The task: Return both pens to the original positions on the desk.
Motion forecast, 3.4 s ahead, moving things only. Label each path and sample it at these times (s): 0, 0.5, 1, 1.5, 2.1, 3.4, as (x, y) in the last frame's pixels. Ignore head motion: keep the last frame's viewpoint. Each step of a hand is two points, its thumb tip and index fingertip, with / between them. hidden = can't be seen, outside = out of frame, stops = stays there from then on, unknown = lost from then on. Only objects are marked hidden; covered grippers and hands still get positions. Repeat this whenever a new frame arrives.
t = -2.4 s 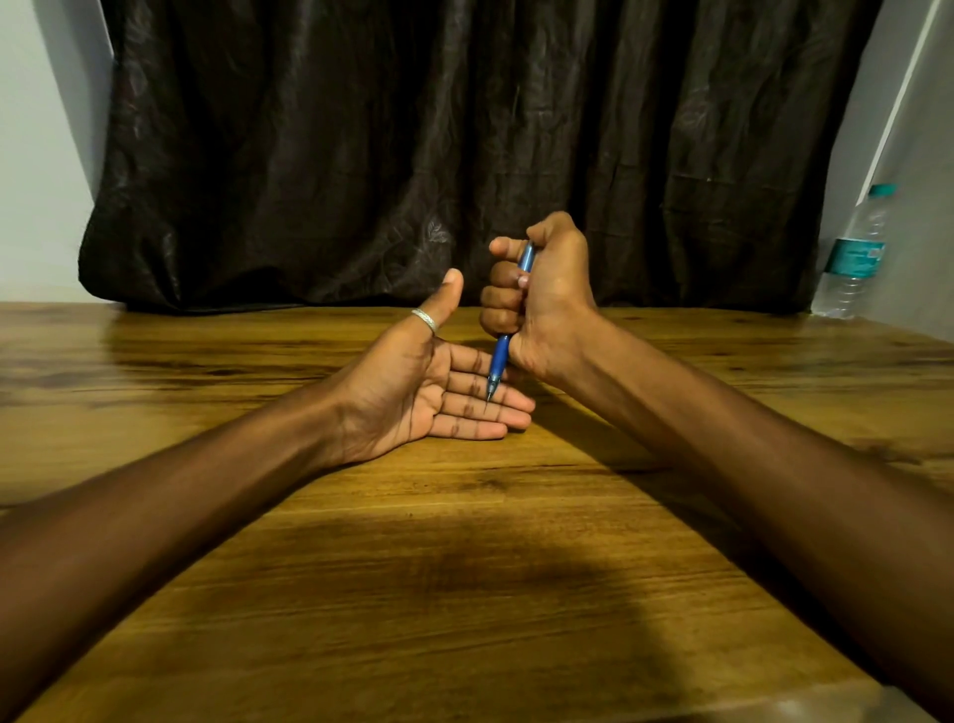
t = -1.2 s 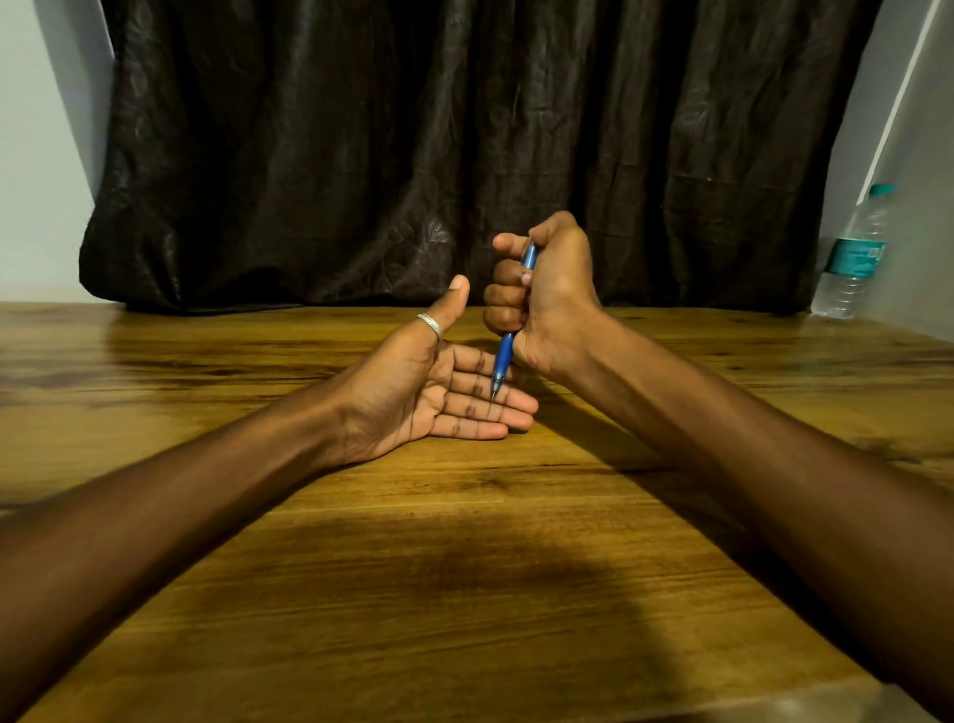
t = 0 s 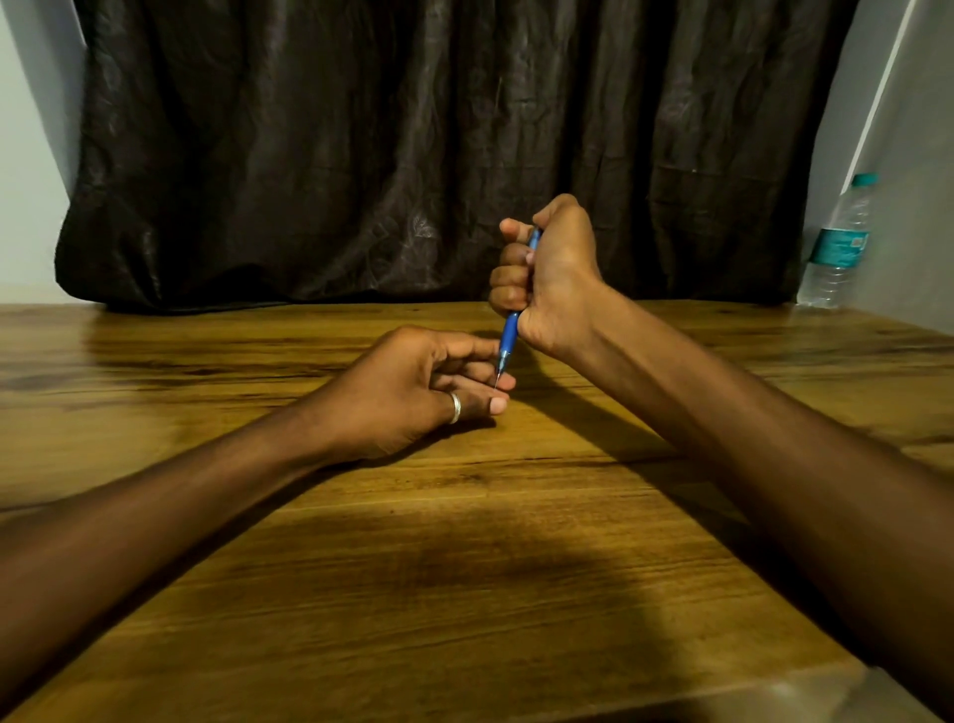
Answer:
blue click pen: (517, 304) (514, 304) (510, 301) (450, 289) (493, 350) (482, 386)
white pen with teal cap: hidden hidden hidden (427, 382) (427, 382) (450, 386)
left hand: (495, 412)/(520, 352) (498, 393)/(512, 354) (505, 377)/(502, 354) (442, 310)/(451, 312) (434, 349)/(434, 350) (451, 370)/(451, 377)
right hand: (532, 228)/(507, 233) (527, 229)/(502, 232) (525, 225)/(497, 237) (474, 233)/(445, 253) (480, 335)/(481, 335) (467, 369)/(478, 370)

